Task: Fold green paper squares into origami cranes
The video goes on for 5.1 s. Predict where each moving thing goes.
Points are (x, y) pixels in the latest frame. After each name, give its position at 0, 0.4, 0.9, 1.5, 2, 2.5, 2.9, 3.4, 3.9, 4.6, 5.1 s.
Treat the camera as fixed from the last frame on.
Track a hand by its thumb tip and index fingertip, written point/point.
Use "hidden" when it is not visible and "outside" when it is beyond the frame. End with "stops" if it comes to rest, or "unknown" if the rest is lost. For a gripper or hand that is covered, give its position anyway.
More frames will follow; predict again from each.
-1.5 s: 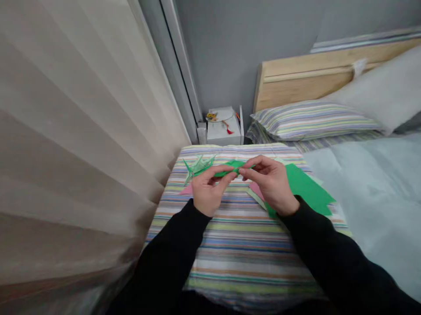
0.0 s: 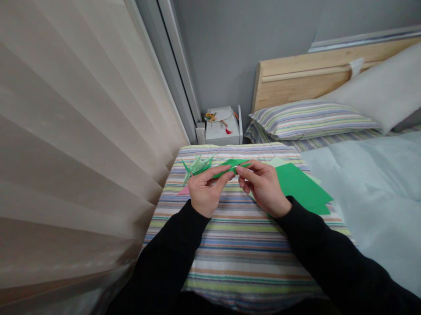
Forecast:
partly folded green paper crane: (231, 166) (231, 166) (231, 165) (231, 166) (232, 162) (242, 169) (234, 177) (234, 181) (233, 183) (236, 184) (226, 174)
left hand: (233, 173)/(231, 167) (233, 171)/(231, 166) (230, 171)/(228, 166) (231, 172)/(229, 168) (226, 169)/(213, 148) (237, 177)/(236, 175) (243, 180)/(238, 176) (241, 178)/(240, 179) (240, 178)/(239, 178) (249, 188)/(243, 182) (233, 172)/(226, 171)
right hand: (235, 169)/(238, 173) (237, 164)/(241, 172) (237, 165)/(242, 167) (240, 163)/(242, 169) (240, 163)/(242, 166) (246, 158)/(250, 165) (238, 166)/(242, 169) (238, 166)/(241, 171) (238, 165)/(241, 168) (240, 165)/(250, 172) (229, 174)/(233, 176)

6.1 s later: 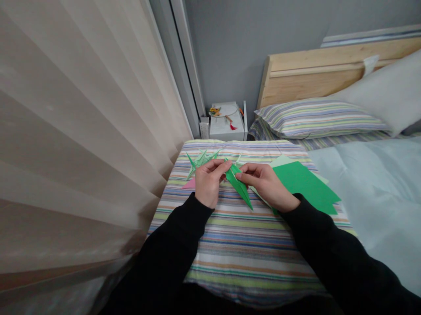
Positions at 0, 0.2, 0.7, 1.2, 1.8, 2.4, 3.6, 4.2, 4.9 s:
partly folded green paper crane: (237, 181) (238, 183) (237, 181) (237, 182) (235, 186) (261, 219) hidden hidden hidden
left hand: (233, 161)/(228, 165) (232, 159)/(227, 164) (239, 167)/(235, 169) (239, 167)/(235, 170) (232, 159)/(229, 163) (280, 223)/(263, 206) unknown
right hand: (233, 175)/(239, 180) (233, 176)/(239, 182) (235, 173)/(238, 177) (233, 176)/(236, 181) (229, 179)/(236, 183) (267, 213)/(276, 196) unknown

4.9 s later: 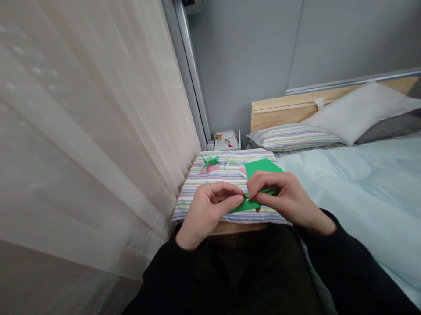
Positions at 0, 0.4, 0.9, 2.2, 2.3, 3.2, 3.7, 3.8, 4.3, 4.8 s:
partly folded green paper crane: (247, 202) (242, 206) (242, 197) (236, 195) (236, 196) (236, 201) (238, 199) (238, 196) (239, 197) (238, 200)
left hand: (247, 197)/(246, 197) (246, 198)/(241, 196) (242, 193)/(239, 189) (239, 191)/(234, 188) (240, 192)/(235, 188) (240, 195)/(237, 195) (242, 194)/(238, 192) (240, 192)/(236, 190) (242, 192)/(238, 189) (239, 190)/(240, 192)
right hand: (253, 198)/(251, 202) (244, 198)/(244, 189) (243, 184)/(249, 168) (241, 188)/(238, 194) (243, 190)/(240, 195) (237, 193)/(240, 182) (241, 179)/(246, 172) (240, 180)/(245, 165) (234, 188)/(242, 193) (234, 184)/(242, 190)

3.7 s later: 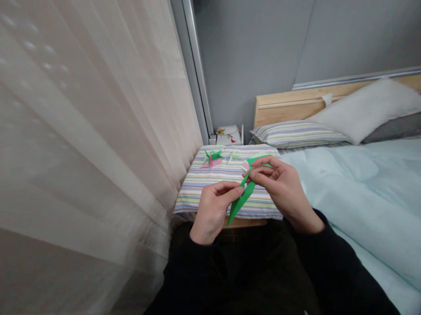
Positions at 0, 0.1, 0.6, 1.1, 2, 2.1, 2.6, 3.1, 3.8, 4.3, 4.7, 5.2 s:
partly folded green paper crane: (244, 193) (244, 191) (245, 192) (244, 194) (239, 191) (240, 191) (240, 197) (244, 201) (245, 205) (249, 201) stops
left hand: (248, 189)/(243, 187) (247, 187)/(242, 184) (248, 187)/(244, 183) (246, 184)/(245, 187) (240, 180)/(240, 181) (240, 180)/(240, 181) (240, 181)/(242, 183) (244, 185)/(243, 187) (244, 188)/(243, 189) (249, 191)/(242, 184) (253, 193)/(249, 185) (252, 195)/(250, 191)
right hand: (248, 173)/(252, 166) (246, 174)/(252, 159) (240, 182)/(248, 188) (240, 178)/(248, 184) (239, 183)/(246, 185) (240, 181)/(247, 177) (240, 182)/(243, 185) (240, 184)/(243, 188) (239, 186)/(243, 188) (242, 185)/(251, 186) (247, 181)/(252, 183) (255, 173)/(259, 177)

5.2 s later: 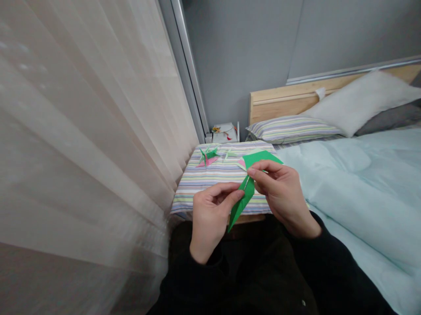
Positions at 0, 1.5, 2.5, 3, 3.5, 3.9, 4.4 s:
partly folded green paper crane: (243, 195) (244, 196) (240, 192) (238, 190) (245, 182) (238, 185) (239, 191)
left hand: (245, 191)/(242, 188) (245, 191)/(243, 189) (238, 190)/(236, 194) (233, 192)/(231, 195) (215, 189)/(224, 180) (238, 183)/(236, 185) (239, 184)/(235, 194)
right hand: (247, 169)/(251, 173) (249, 174)/(251, 180) (236, 189)/(237, 190) (262, 165)/(261, 165) (251, 175)/(254, 175) (243, 182)/(248, 184) (242, 186)/(243, 191)

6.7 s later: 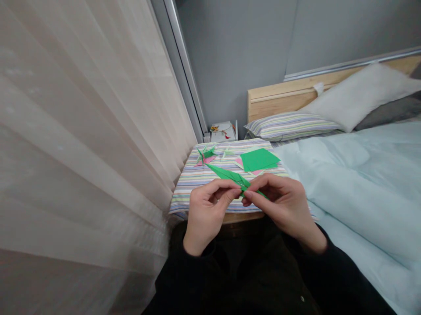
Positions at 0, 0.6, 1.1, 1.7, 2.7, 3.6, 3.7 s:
partly folded green paper crane: (237, 181) (238, 182) (232, 185) (243, 189) (239, 193) (240, 207) (240, 207)
left hand: (241, 190)/(242, 191) (245, 192)/(242, 194) (236, 190)/(235, 178) (244, 196)/(253, 187) (248, 198)/(245, 199) (253, 215)/(251, 208) (254, 216)/(252, 207)
right hand: (242, 195)/(248, 198) (243, 201)/(257, 205) (242, 189)/(254, 178) (247, 192)/(268, 180) (247, 191)/(257, 177) (253, 203)/(259, 204) (254, 205)/(260, 206)

